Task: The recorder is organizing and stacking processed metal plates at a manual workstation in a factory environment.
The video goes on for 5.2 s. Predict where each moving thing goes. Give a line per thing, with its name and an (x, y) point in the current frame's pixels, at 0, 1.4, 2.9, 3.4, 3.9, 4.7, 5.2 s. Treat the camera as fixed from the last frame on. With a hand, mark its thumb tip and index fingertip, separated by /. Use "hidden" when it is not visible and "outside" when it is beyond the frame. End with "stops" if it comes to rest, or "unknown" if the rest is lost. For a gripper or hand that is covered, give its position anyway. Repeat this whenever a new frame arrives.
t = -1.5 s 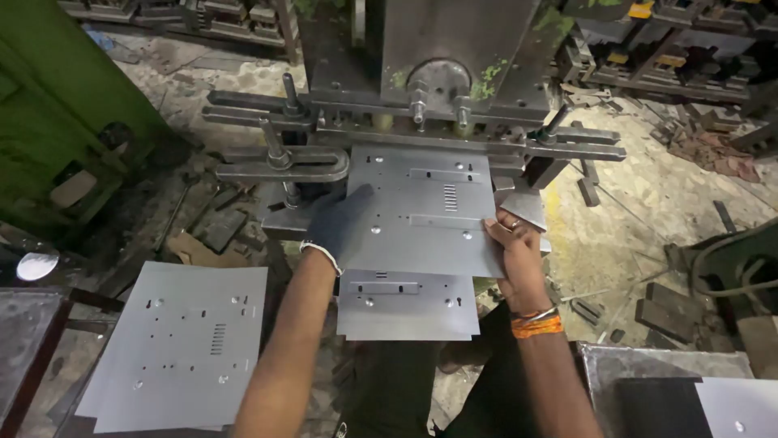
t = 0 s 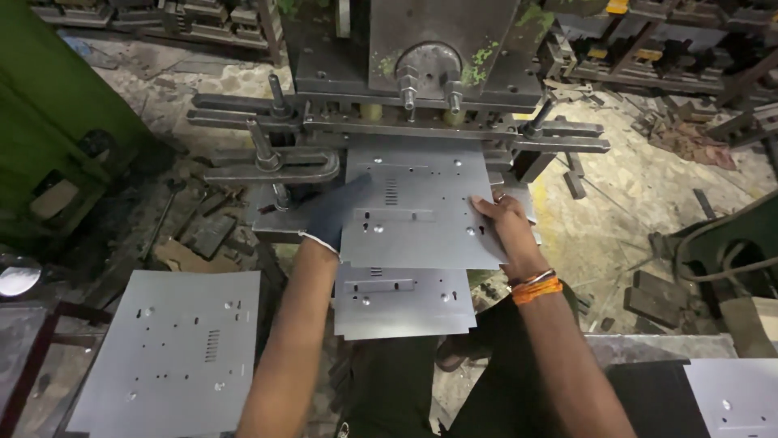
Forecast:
perforated grey metal plate: (419, 202) (398, 285) stops
perforated grey metal plate: (177, 349) (179, 345) (411, 194) (411, 194) (411, 199) (437, 284) (424, 201)
left hand: (365, 181)/(375, 176) (131, 292)/(130, 294) (354, 199)/(360, 195) (354, 196)/(360, 193) (354, 207)/(359, 193) (399, 281)/(407, 246) (372, 200)/(381, 192)
right hand: (475, 199)/(469, 198) (367, 277)/(363, 254) (465, 194)/(468, 197) (464, 195)/(462, 196) (448, 198)/(470, 186) (418, 267)/(441, 201) (478, 203)/(474, 198)

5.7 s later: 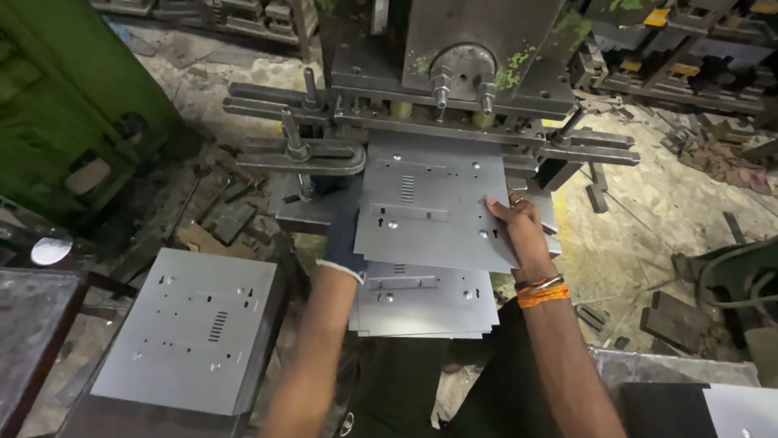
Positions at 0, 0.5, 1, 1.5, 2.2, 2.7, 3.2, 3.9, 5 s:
perforated grey metal plate: (435, 198) (432, 202) (429, 258) (423, 270) stops
perforated grey metal plate: (187, 327) (187, 327) (187, 327) (187, 327) (190, 328) (235, 310) (431, 238) (435, 206) (453, 270)
left hand: (362, 198)/(370, 202) (333, 233)/(344, 228) (290, 266)/(299, 250) (142, 306)/(135, 299) (163, 323)/(100, 342) (169, 308)/(172, 323) (384, 245)/(386, 235) (384, 193)/(388, 191) (405, 264)/(421, 249)
right hand: (489, 202)/(485, 197) (487, 203)/(485, 199) (480, 251)/(484, 230) (303, 330)/(304, 305) (208, 389)/(205, 368) (290, 336)/(298, 320) (497, 255)/(501, 241) (499, 210)/(495, 204) (476, 257)/(503, 211)

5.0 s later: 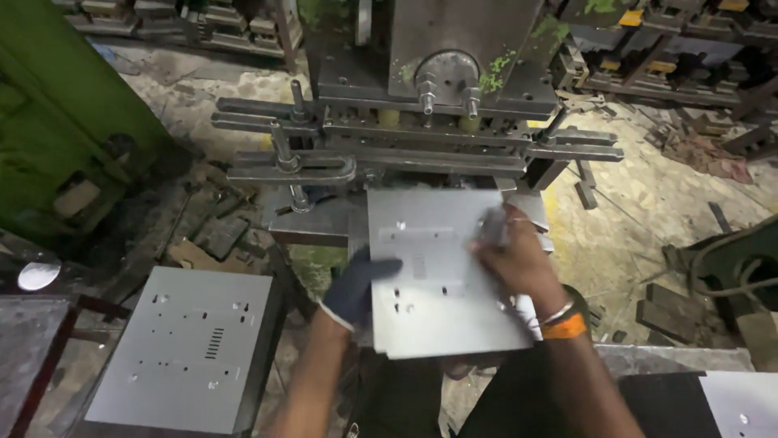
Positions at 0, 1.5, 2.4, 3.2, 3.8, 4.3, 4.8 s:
perforated grey metal plate: (445, 270) (417, 263) (399, 285) stops
perforated grey metal plate: (184, 344) (184, 344) (199, 331) (200, 326) (207, 332) (272, 310) (420, 209)
left hand: (397, 266)/(412, 250) (279, 250)/(293, 247) (167, 343)/(123, 372) (137, 327)/(131, 366) (126, 332)/(111, 369) (202, 325)/(206, 318) (370, 211)/(377, 209)
right hand: (467, 256)/(492, 210) (475, 222)/(487, 207) (249, 376)/(248, 372) (258, 358)/(256, 355) (267, 365)/(272, 359) (337, 331)/(339, 318) (476, 207)/(473, 211)

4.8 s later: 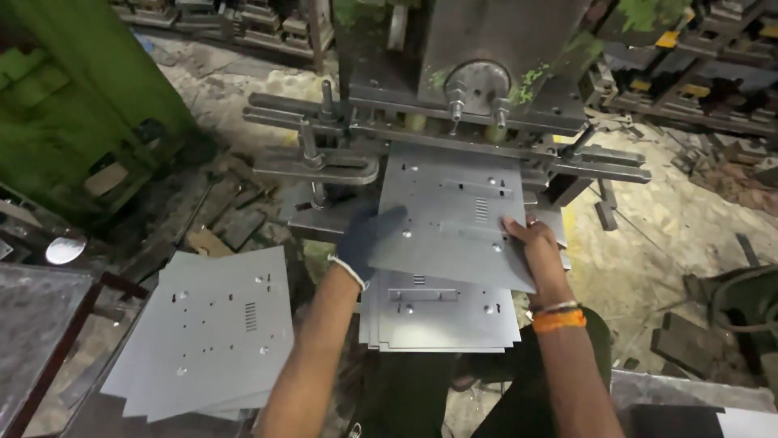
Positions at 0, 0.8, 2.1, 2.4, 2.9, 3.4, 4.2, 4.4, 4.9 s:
perforated grey metal plate: (452, 214) (453, 204) (459, 208) (453, 200) (431, 205) (439, 304) stops
perforated grey metal plate: (224, 326) (224, 326) (224, 326) (224, 326) (224, 326) (187, 324) (408, 266) (459, 237) (454, 209)
left hand: (400, 212)/(406, 211) (395, 197)/(398, 194) (407, 193)/(411, 185) (388, 180)/(390, 176) (284, 250)/(274, 251) (134, 285)/(108, 303) (350, 204)/(366, 205) (395, 228)/(413, 229) (398, 210)/(405, 213)
right hand: (508, 217)/(503, 220) (497, 206)/(499, 206) (515, 215)/(509, 213) (509, 209)/(507, 207) (502, 208)/(497, 203) (508, 262)/(525, 242) (474, 283)/(471, 268) (525, 242)/(515, 239) (514, 206)/(511, 208)

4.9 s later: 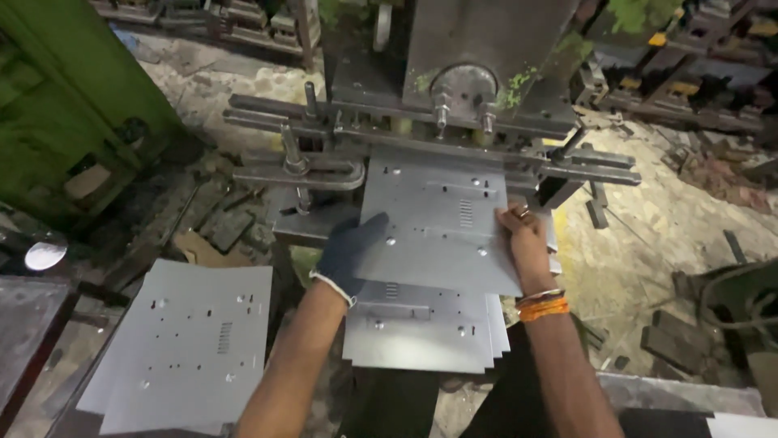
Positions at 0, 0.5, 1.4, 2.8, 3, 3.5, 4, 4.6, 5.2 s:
perforated grey metal plate: (438, 219) (437, 219) (428, 293) (431, 219) (432, 220) (435, 230) (436, 278) (421, 283) (421, 283)
perforated grey metal plate: (192, 342) (192, 342) (192, 342) (192, 342) (192, 342) (192, 342) (192, 342) (192, 342) (128, 371)
left hand: (382, 219)/(389, 222) (381, 220)/(383, 218) (344, 250)/(395, 243) (385, 192)/(391, 187) (362, 195)/(373, 194) (310, 251)/(331, 246) (274, 261)/(309, 240) (197, 307)/(193, 277) (129, 367)/(130, 344)
right hand: (501, 213)/(498, 215) (499, 214)/(493, 209) (448, 260)/(442, 215) (494, 217)/(488, 208) (493, 218)/(488, 213) (495, 230)/(489, 221) (493, 269)/(490, 258) (275, 345)/(279, 315) (266, 374)/(258, 370)

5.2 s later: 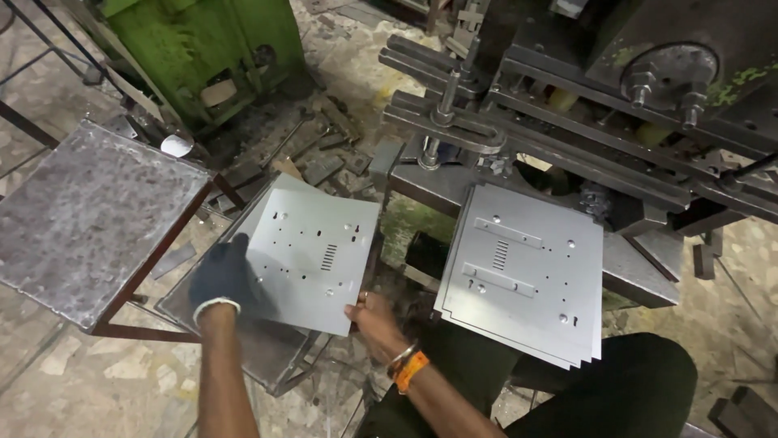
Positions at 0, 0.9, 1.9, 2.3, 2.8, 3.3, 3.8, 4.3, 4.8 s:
perforated grey metal plate: (306, 254) (301, 262) (300, 261) (441, 284) (553, 215) (552, 214) (549, 212) (520, 289) (545, 307)
left hand: (237, 262)/(240, 243) (234, 243)/(224, 267) (222, 238)/(227, 268) (368, 270)/(371, 273) (497, 205)/(498, 204) (498, 195)/(501, 193) (494, 194)/(494, 192) (487, 246)/(504, 247) (500, 290)/(518, 272)
right hand: (345, 308)/(339, 302) (334, 324)/(333, 320) (332, 319)/(342, 296) (502, 313)/(511, 289) (612, 238)/(606, 229) (609, 233)/(606, 218) (603, 228)/(602, 222) (557, 264)/(561, 219) (532, 274)/(570, 227)

